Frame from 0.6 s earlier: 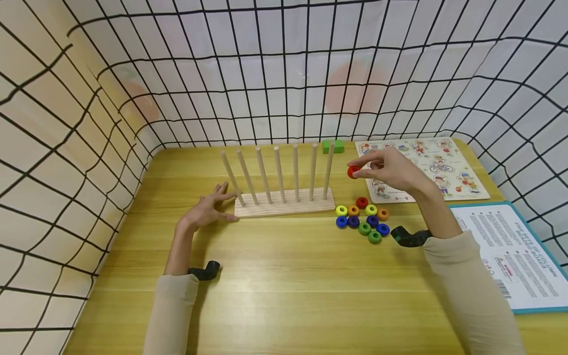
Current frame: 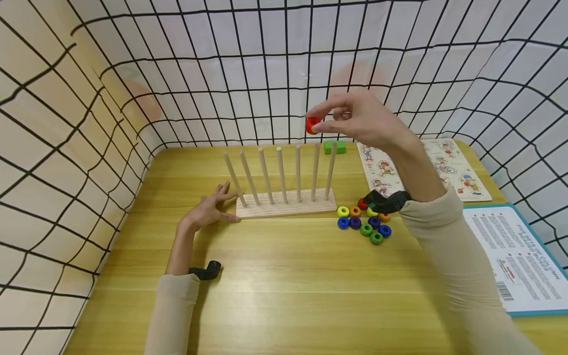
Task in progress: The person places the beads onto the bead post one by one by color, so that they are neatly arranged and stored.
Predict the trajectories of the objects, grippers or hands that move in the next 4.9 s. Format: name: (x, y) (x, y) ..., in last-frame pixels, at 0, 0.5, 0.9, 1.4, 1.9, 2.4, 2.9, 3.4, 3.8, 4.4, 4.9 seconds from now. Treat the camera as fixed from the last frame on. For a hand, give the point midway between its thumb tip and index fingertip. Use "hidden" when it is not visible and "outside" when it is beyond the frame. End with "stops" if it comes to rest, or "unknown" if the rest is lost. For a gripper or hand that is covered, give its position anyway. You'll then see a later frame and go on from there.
red wooden bead: (313, 125) (231, 144) (223, 151) (223, 154) (244, 204) stops
red wooden bead: (362, 204) (362, 204) (362, 204) (362, 204) (362, 204) (362, 204) (362, 204) (364, 203) (363, 202) (360, 198) (359, 154)
right hand: (315, 126) (232, 144) (223, 152) (223, 156) (239, 143) (362, 129) (367, 195) (366, 201) (363, 203) (361, 197) (362, 154)

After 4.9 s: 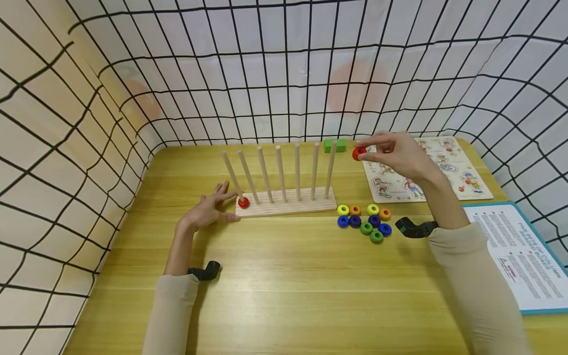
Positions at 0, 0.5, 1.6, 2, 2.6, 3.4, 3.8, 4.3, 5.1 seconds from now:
red wooden bead: (359, 153) (325, 115) (221, 148) (222, 150) (225, 156) (242, 198) stops
right hand: (362, 152) (329, 114) (221, 147) (221, 149) (222, 154) (358, 153) (375, 193) (375, 207) (369, 205)

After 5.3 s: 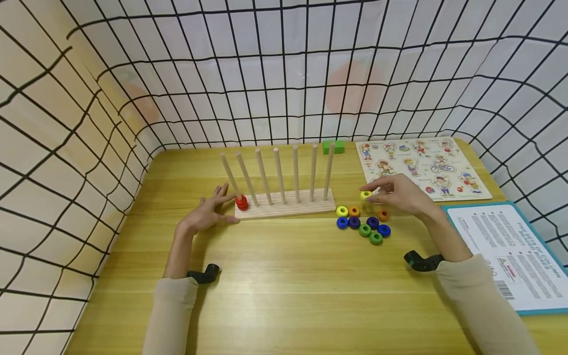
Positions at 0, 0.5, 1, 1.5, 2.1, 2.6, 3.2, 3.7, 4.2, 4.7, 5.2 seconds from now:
yellow wooden bead: (366, 195) (356, 141) (306, 123) (244, 143) (235, 148) (236, 153) (256, 205) stops
right hand: (369, 195) (359, 140) (308, 122) (246, 143) (235, 149) (236, 156) (293, 146) (351, 184) (344, 209) stops

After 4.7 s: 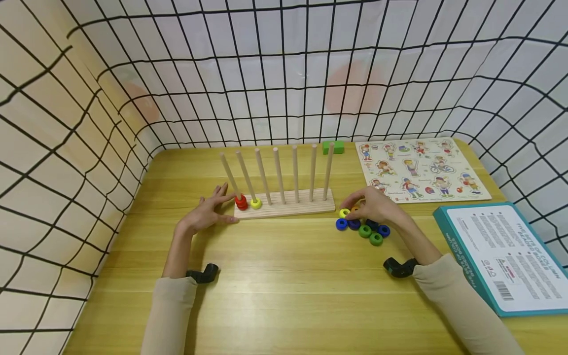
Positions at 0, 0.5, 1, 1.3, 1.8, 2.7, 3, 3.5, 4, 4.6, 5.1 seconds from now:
yellow wooden bead: (344, 213) (343, 212) (350, 180) (349, 138) (267, 135) (236, 154) (236, 155) (254, 199) stops
right hand: (347, 213) (345, 212) (352, 179) (351, 137) (270, 135) (235, 156) (235, 158) (260, 143) (355, 163) (366, 205) (357, 212)

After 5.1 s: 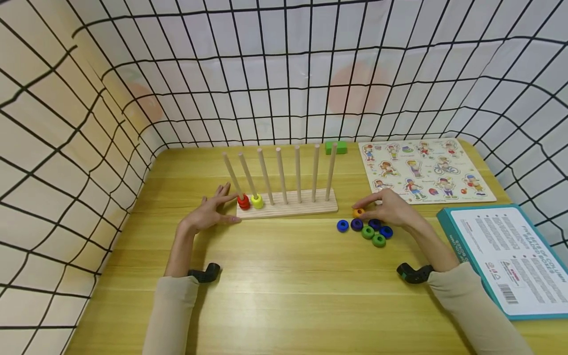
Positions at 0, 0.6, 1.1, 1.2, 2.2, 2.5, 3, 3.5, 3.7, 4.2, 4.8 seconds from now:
orange wooden bead: (359, 212) (369, 204) (365, 149) (360, 140) (258, 149) (258, 150) (272, 202) stops
right hand: (360, 213) (371, 202) (368, 147) (362, 139) (258, 149) (258, 150) (284, 140) (371, 162) (389, 182) (390, 210) (386, 214)

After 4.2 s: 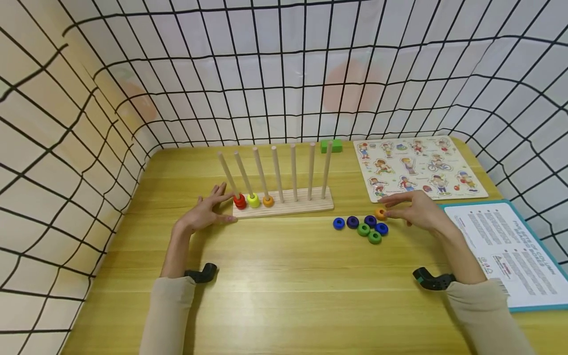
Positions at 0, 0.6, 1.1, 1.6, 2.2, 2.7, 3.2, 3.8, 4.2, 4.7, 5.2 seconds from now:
orange wooden bead: (381, 214) (381, 211) (378, 199) (366, 152) (275, 134) (256, 145) (257, 157) (268, 196) stops
right hand: (384, 207) (381, 211) (381, 197) (370, 151) (277, 133) (256, 145) (257, 149) (327, 150) (356, 200) (354, 222) (355, 221)

